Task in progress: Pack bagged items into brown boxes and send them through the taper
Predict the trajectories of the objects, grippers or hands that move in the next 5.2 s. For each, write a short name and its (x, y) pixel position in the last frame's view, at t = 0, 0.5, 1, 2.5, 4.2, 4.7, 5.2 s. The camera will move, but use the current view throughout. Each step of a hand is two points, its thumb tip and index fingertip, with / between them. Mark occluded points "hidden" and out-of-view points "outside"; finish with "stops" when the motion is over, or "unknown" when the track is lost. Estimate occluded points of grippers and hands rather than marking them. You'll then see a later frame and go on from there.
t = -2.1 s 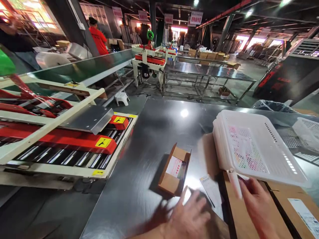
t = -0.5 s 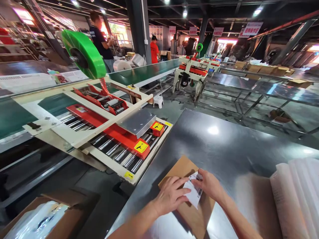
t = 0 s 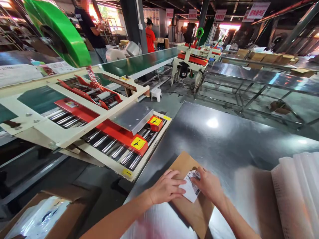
small brown shipping box: (192, 193) (188, 190) (186, 191) (190, 181) (191, 178) (171, 147) (159, 137)
white shipping label: (191, 186) (192, 187) (188, 191) (192, 172) hidden (163, 155) (154, 147)
left hand: (182, 197)/(185, 193) (181, 222)/(188, 211) (182, 235)/(192, 230) (164, 185)/(168, 177) (177, 166)/(177, 159) unknown
right hand: (195, 177)/(197, 174) (203, 169)/(207, 167) (188, 183)/(187, 169) (183, 175)/(189, 163) unknown

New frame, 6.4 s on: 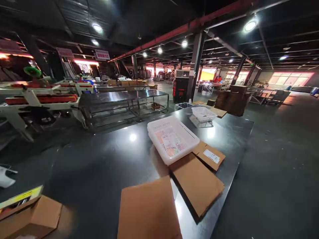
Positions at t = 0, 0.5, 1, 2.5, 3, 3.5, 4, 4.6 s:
small flattened brown carton: hidden (245, 152) (217, 135) stops
small flattened brown carton: (209, 155) (209, 155) (209, 151) (209, 152) (231, 139) (215, 151) stops
white shipping label: (211, 156) (211, 156) (211, 156) (212, 156) (235, 140) (207, 147) stops

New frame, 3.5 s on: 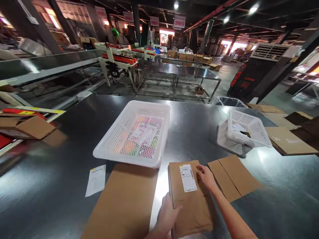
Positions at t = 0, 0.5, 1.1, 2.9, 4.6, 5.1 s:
small flattened brown carton: (190, 197) (190, 195) (191, 195) stops
white shipping label: (188, 178) (188, 178) (189, 178) (189, 180) (191, 181) (192, 183)
left hand: (178, 207)/(171, 192) (183, 212)/(178, 186) (185, 216)/(179, 186) (189, 216)/(181, 188) (188, 209)/(183, 184) (187, 195)/(185, 185)
right hand: (199, 171)/(196, 167) (191, 168)/(187, 168) (194, 167)/(189, 169) (191, 165)/(192, 169) (192, 169)/(193, 169) (194, 171)/(194, 169)

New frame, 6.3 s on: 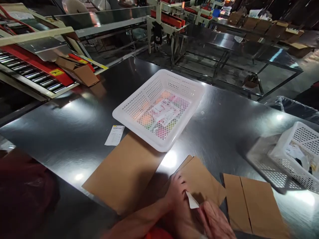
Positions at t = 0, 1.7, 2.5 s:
small flattened brown carton: (197, 196) (192, 183) (192, 183)
white shipping label: (192, 200) (137, 162) (134, 163)
left hand: (184, 193)/(187, 194) (131, 169)/(131, 162) (124, 202)/(134, 177)
right hand: (201, 209)/(202, 217) (141, 157)/(144, 149) (131, 162)/(136, 151)

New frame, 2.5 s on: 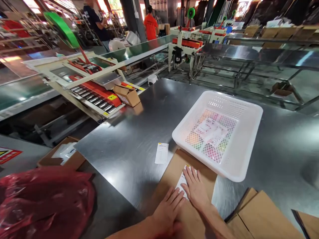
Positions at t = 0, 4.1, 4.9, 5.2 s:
small flattened brown carton: (264, 218) outside outside outside
white shipping label: (183, 183) (150, 130) stops
small flattened brown carton: hidden outside (225, 226) (225, 226)
left hand: (183, 230)/(186, 200) (165, 201)/(158, 191) (165, 185)/(162, 173) (211, 216)/(211, 200)
right hand: (180, 183)/(182, 170) outside outside unknown

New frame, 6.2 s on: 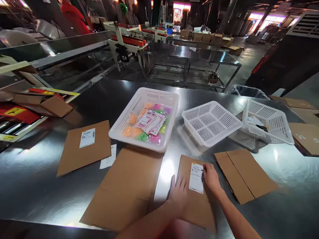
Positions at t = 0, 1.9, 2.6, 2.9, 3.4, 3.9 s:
white shipping label: (196, 178) (196, 177) (197, 179) (198, 179) (197, 182) (198, 193)
left hand: (184, 196)/(188, 183) (191, 200)/(193, 186) (189, 201)/(191, 185) (190, 196)/(192, 184) (195, 195)/(188, 180) (185, 181)/(188, 181)
right hand: (205, 169)/(201, 169) (205, 167)/(205, 170) (206, 168)/(206, 171) (202, 168)/(201, 170) (205, 174)/(203, 177) (213, 202)/(207, 206)

